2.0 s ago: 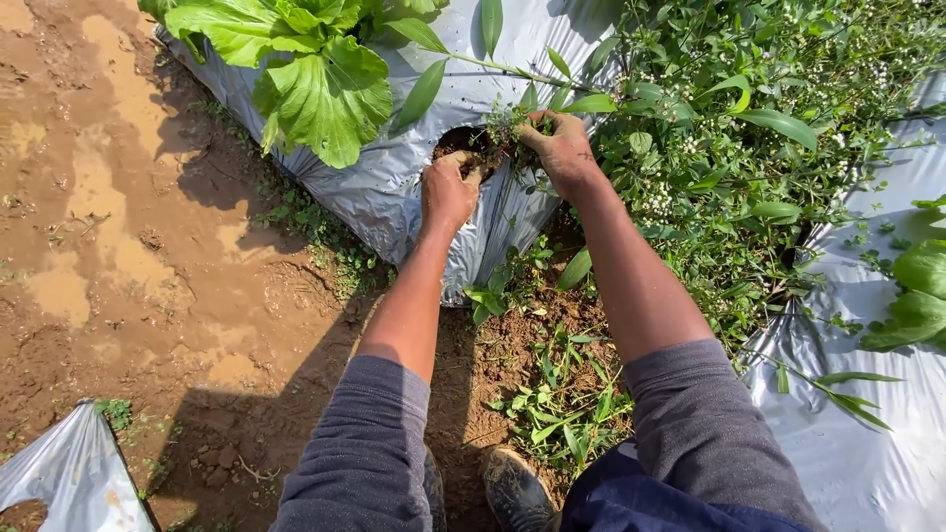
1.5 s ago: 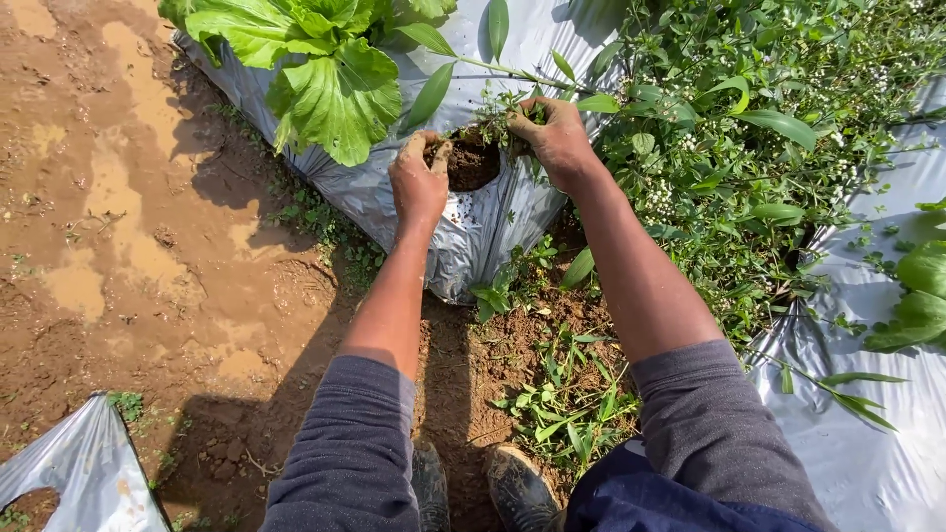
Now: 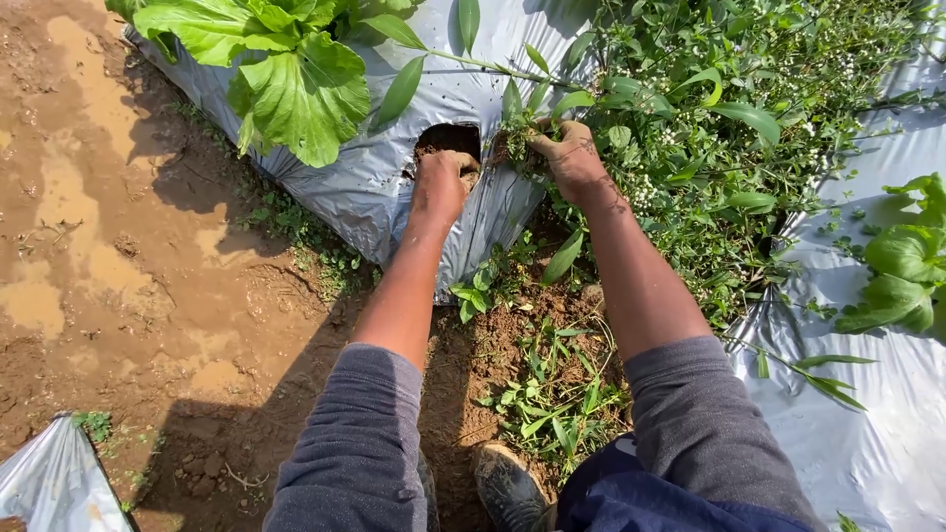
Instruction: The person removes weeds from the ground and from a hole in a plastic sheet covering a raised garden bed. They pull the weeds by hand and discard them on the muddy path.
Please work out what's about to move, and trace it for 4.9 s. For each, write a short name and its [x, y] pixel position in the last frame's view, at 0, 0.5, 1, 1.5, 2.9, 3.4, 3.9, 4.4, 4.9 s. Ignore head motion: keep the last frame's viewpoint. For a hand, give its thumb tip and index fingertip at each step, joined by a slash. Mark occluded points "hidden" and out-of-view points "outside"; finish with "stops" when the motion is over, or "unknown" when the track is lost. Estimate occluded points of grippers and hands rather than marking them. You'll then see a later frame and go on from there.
leafy weed clump with soil on its roots: [520, 143] [516, 139] [504, 133] [510, 185] hidden hidden hidden hidden hidden
handful of small muddy weeds: hidden hidden hidden hidden hidden hidden [329, 282] [355, 254] [343, 281]
left hand: [455, 172]/[462, 162] [467, 180]/[469, 187] [399, 141]/[387, 132] [509, 271]/[507, 266] [432, 280]/[419, 284] [338, 269]/[329, 239] [329, 267]/[321, 261] [355, 263]/[353, 262] [323, 271]/[316, 247]
right hand: [527, 127]/[533, 126] [522, 129]/[532, 127] [518, 118]/[524, 112] [521, 184]/[521, 175] [545, 300]/[533, 276] [425, 303]/[426, 287] [366, 258]/[354, 272] [371, 264]/[365, 266] [382, 269]/[371, 270]

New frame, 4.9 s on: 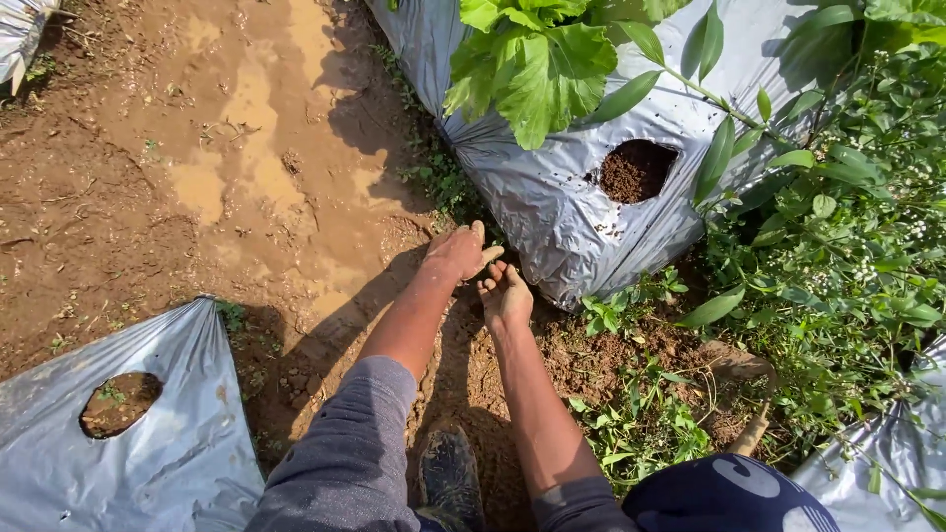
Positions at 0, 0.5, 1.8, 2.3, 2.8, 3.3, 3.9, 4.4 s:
handful of small muddy weeds: [495, 270] [478, 300] [505, 308] [493, 310] [484, 313] stops
left hand: [481, 256]/[475, 230] [491, 247]/[485, 242] [484, 298]/[470, 284] [456, 268]/[454, 269] [449, 304]/[446, 295] [439, 289]/[439, 284] [471, 285]/[463, 284] [457, 332]/[453, 331]
right hand: [511, 266]/[499, 263] [487, 281]/[476, 283] [518, 287]/[502, 295] [502, 288]/[487, 294] [494, 294]/[479, 299] [497, 295]/[481, 299] [495, 297]/[479, 301] [487, 295]/[475, 297]

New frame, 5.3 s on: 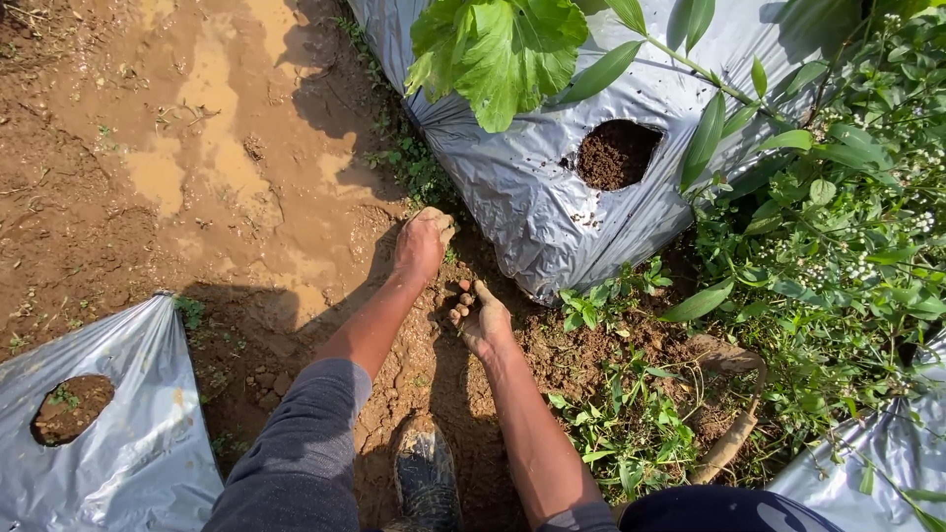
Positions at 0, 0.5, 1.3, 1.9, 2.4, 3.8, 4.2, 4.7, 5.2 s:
handful of small muddy weeds: [469, 303] [469, 302] [474, 283] [413, 291] [402, 315] stops
left hand: [444, 243]/[443, 235] [415, 240]/[413, 232] [462, 311]/[466, 287] [399, 281]/[415, 282] [390, 298]/[402, 299] stops
right hand: [480, 283]/[463, 284] [482, 283]/[465, 284] [480, 279]/[472, 283] [442, 267]/[445, 254] [441, 248]/[441, 242] [422, 254]/[424, 243] [448, 240]/[451, 238] [447, 250]/[451, 249] [441, 248]/[449, 241]

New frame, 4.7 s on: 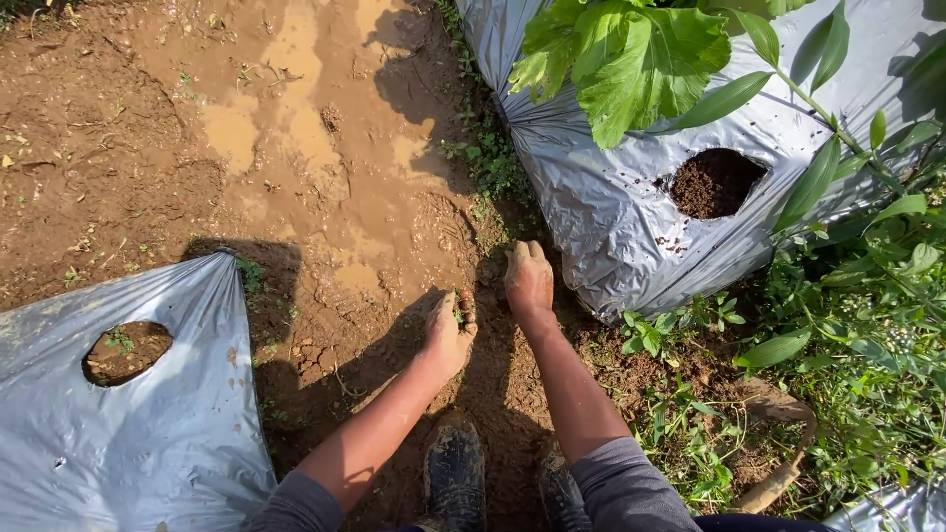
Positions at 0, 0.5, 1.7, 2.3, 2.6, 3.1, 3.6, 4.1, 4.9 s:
handful of small muddy weeds: [458, 315] [459, 315] [462, 317] [462, 316] [462, 315] [455, 313] [449, 297] [452, 303] [451, 310]
left hand: [452, 296]/[464, 298] [453, 295]/[465, 296] [452, 296]/[467, 298] [453, 298]/[468, 299] [457, 297]/[466, 298] [443, 290]/[462, 291] [439, 282]/[437, 283] [442, 289]/[446, 288] [443, 292]/[448, 289]
right hand: [508, 254]/[512, 254] [504, 251]/[512, 245] [502, 242]/[510, 244] [501, 250]/[509, 252] [514, 238]/[515, 247] [503, 233]/[505, 244] [459, 303]/[455, 299] [507, 256]/[513, 256] [485, 228]/[492, 227]

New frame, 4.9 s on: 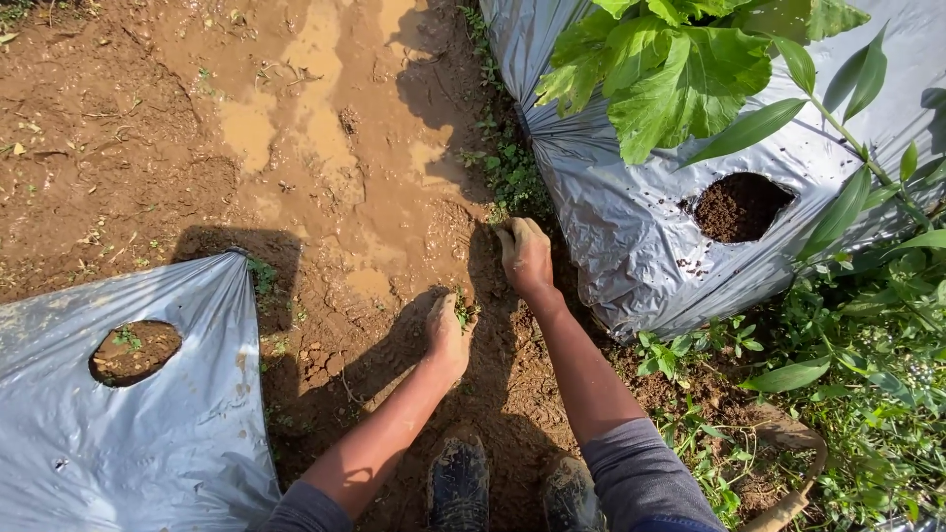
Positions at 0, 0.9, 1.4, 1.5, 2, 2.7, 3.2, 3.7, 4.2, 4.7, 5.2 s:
handful of small muddy weeds: [463, 312] [465, 307] [460, 293] [460, 290] [458, 294] [460, 299] [458, 300] [458, 299] [448, 294] [466, 301] [464, 307]
left hand: [456, 294]/[461, 291] [459, 292]/[463, 291] [450, 279]/[449, 273] [453, 281]/[449, 275] [448, 275]/[460, 269] [459, 275]/[452, 274] [459, 278]/[454, 276] [455, 273]/[452, 278] [455, 287]/[443, 274] [458, 298]/[459, 286] [468, 275]/[468, 283]
right hand: [500, 231]/[507, 231] [510, 207]/[514, 205] [466, 280]/[465, 277] [474, 273]/[468, 272] [510, 186]/[511, 183] [510, 178]/[500, 156] [491, 186]/[487, 174] [506, 197]/[506, 195] [474, 292]/[452, 273] [514, 184]/[512, 175] [508, 195]/[511, 190]

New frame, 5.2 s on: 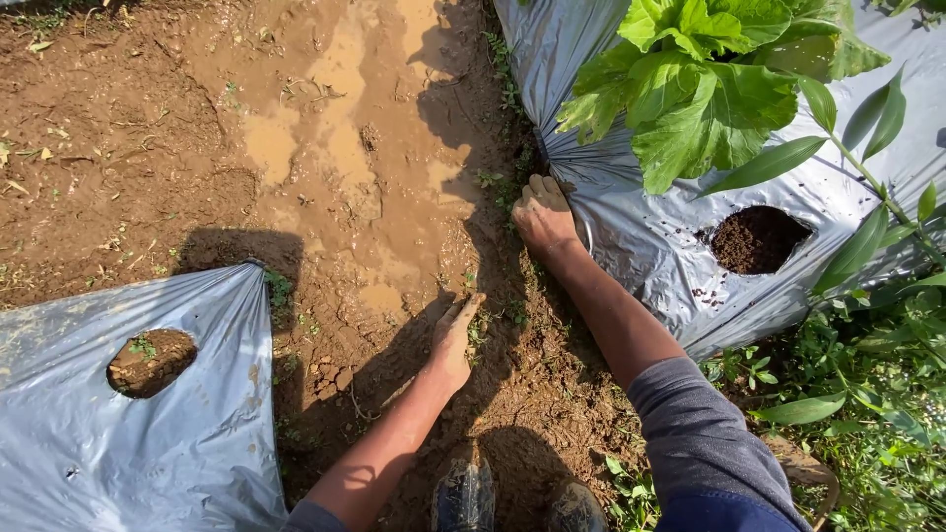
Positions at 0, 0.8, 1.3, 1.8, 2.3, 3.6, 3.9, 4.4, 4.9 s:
handful of small muddy weeds: [475, 328] [469, 307] [454, 320] [461, 322] [462, 319] [467, 324] [472, 321] [587, 419] hidden
left hand: [480, 296]/[480, 303] [466, 295]/[438, 306] [467, 310]/[442, 318] [474, 311]/[448, 319] [472, 313]/[454, 314] [465, 312]/[452, 318] [466, 311]/[448, 309] [628, 411]/[624, 377] outside
right hand: [522, 218]/[526, 214] [475, 304]/[488, 305] [510, 193]/[500, 180] [485, 203]/[497, 170] [505, 190]/[505, 186] [513, 197]/[514, 194] [532, 188]/[532, 192] [709, 427]/[719, 432] outside

